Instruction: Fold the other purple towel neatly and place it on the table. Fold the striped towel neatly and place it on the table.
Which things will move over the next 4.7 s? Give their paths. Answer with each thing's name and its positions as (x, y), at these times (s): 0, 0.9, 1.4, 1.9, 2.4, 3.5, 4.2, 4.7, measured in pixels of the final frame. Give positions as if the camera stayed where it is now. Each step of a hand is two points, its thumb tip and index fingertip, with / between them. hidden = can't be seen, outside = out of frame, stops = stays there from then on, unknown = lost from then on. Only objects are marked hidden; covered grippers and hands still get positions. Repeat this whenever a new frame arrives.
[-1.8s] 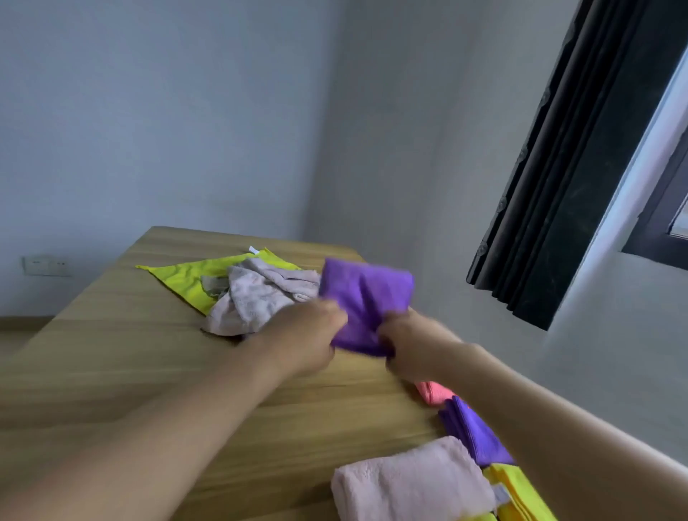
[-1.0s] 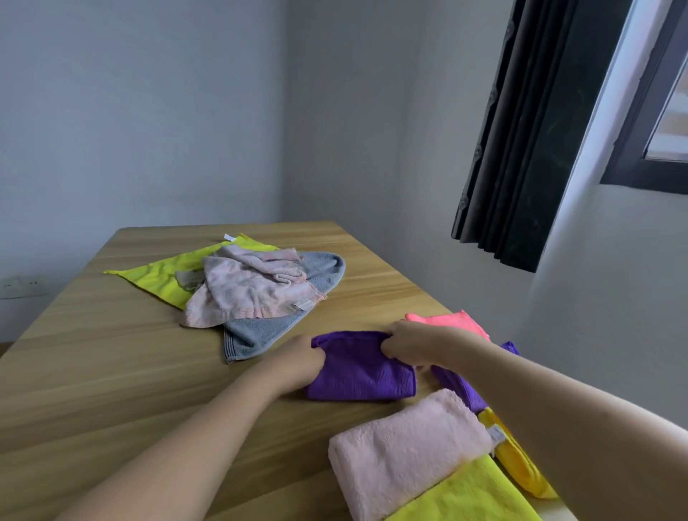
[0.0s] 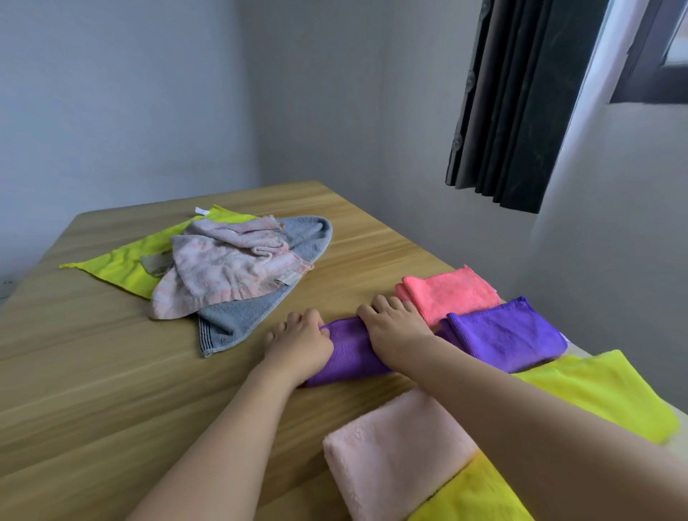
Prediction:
purple towel: (348, 350) (364, 382) (359, 373) stops
pink and white striped towel: (228, 266) (228, 266) (228, 266) (228, 266) (228, 266) (283, 159) outside hidden
left hand: (321, 324)/(322, 326) (307, 350)/(310, 345) (264, 335)/(264, 327) (261, 308)/(246, 294) (260, 304)/(239, 282) (207, 40)/outside unknown
right hand: (372, 319)/(362, 308) (384, 340)/(376, 341) (311, 330)/(319, 311) (285, 307)/(287, 278) (287, 302)/(278, 290) (376, 83)/(340, 78) unknown

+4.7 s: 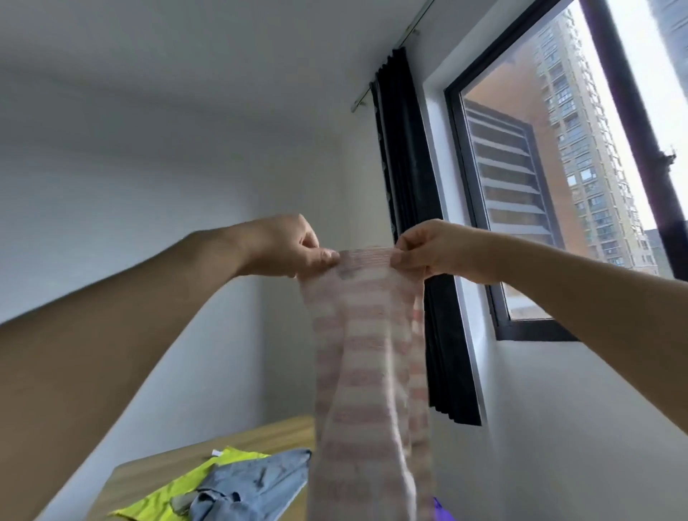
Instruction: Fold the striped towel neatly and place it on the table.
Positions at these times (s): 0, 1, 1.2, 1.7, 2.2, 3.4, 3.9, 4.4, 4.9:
pink and white striped towel: (368, 387) (333, 397) (311, 426) (281, 396) (316, 452) outside outside outside outside
left hand: (339, 254)/(308, 275) (260, 276)/(263, 277) (261, 324)/(261, 324) (242, 308)/(248, 315) (264, 400)/(269, 399) outside outside (319, 509)/(321, 517) (358, 494)/(355, 506)
right hand: (388, 264)/(396, 271) (352, 269)/(366, 291) (322, 319)/(343, 341) (322, 306)/(316, 308) (342, 360)/(341, 366) outside outside outside outside

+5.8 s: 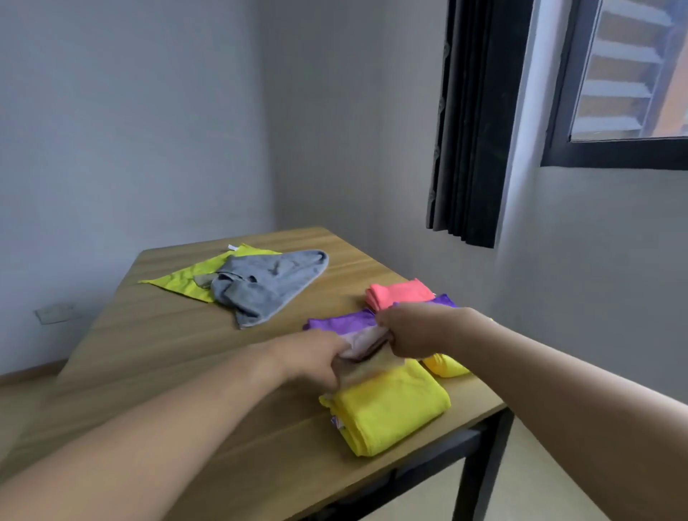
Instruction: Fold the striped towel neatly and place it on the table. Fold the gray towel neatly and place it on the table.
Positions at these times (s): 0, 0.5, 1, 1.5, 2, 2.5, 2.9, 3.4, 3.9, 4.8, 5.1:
pink and white striped towel: (365, 360) (364, 361) (357, 362) (329, 265) (322, 283) (321, 305) stops
gray towel: (263, 283) (263, 283) (263, 283) (263, 283) (263, 283) (263, 283) (263, 283) (218, 255) (208, 245) (219, 233) (220, 240)
left hand: (332, 375)/(337, 367) (339, 360)/(330, 351) (334, 357)/(329, 344) (314, 261)/(304, 259) (307, 276)/(304, 278) (307, 302)/(308, 297) (269, 297)/(269, 291) (248, 286)/(245, 286) (225, 254)/(228, 256) (233, 247)/(232, 241) (237, 272)/(239, 262)
right hand: (396, 341)/(390, 336) (388, 345)/(389, 335) (385, 347)/(383, 338) (357, 261)/(346, 242) (344, 265)/(338, 263) (342, 302)/(340, 296) (323, 282)/(322, 270) (272, 298)/(271, 275) (270, 232)/(261, 227) (280, 209)/(270, 206) (264, 217)/(272, 217)

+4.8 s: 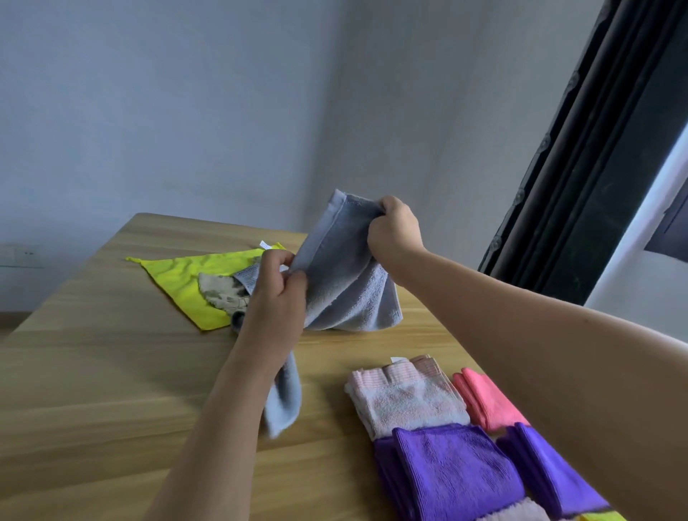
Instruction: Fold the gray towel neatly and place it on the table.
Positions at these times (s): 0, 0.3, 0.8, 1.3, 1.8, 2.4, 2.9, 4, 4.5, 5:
gray towel: (339, 274) (335, 287) (352, 310) (370, 329) (350, 343) (372, 344) (436, 238) hidden hidden hidden
left hand: (299, 272)/(301, 262) (290, 310)/(297, 295) (330, 279)/(322, 298) (327, 293)/(360, 285) (337, 283)/(304, 313) (351, 294)/(336, 317) (351, 193)/(352, 195) unknown
right hand: (388, 228)/(371, 218) (358, 233)/(365, 234) (397, 252)/(407, 282) (413, 274)/(396, 270) (369, 312)/(373, 297) (396, 298)/(398, 306) (490, 130)/(486, 147) unknown

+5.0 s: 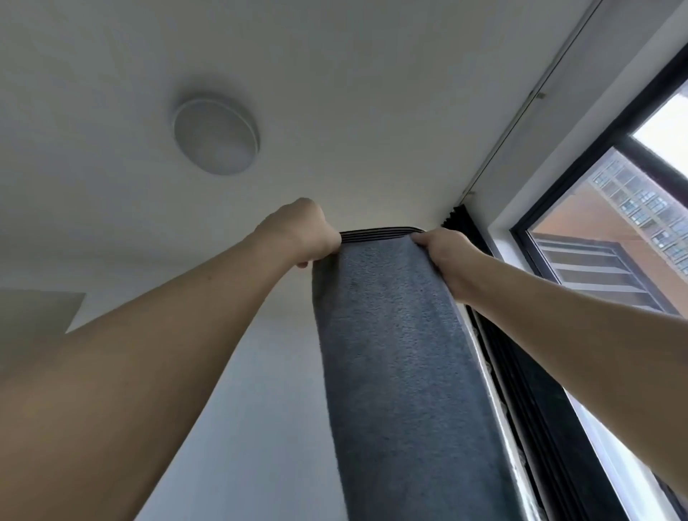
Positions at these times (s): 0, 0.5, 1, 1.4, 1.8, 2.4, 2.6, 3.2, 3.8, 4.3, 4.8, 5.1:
gray towel: (409, 376) (367, 409) outside outside outside outside outside outside outside outside outside outside
left hand: (327, 244)/(316, 249) (315, 268)/(314, 266) (307, 400)/(305, 405) (317, 441)/(331, 431) (325, 427)/(337, 411) outside outside outside outside outside outside outside
right hand: (407, 244)/(400, 249) (400, 289)/(402, 281) (377, 420)/(379, 428) (375, 451)/(378, 448) (392, 438)/(395, 436) outside outside outside outside outside outside outside

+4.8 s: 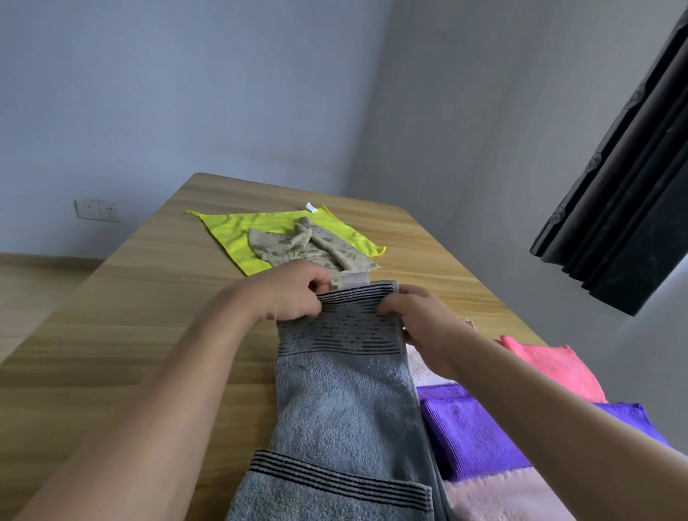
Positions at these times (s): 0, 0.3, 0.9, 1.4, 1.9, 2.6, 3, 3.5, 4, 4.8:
gray towel: (344, 408) (348, 418) (365, 481) (358, 460) (362, 458) (442, 401) (567, 495) hidden (582, 383) outside
left hand: (311, 308)/(316, 300) (330, 289)/(333, 272) (353, 499)/(340, 473) (369, 375)/(373, 364) (343, 389)/(350, 365) (397, 257)/(420, 253) (609, 33)/(513, 56) unknown
right hand: (377, 310)/(369, 303) (398, 296)/(389, 289) (433, 338)/(398, 335) (423, 319)/(401, 349) (406, 375)/(411, 366) (534, 238)/(531, 207) outside unknown

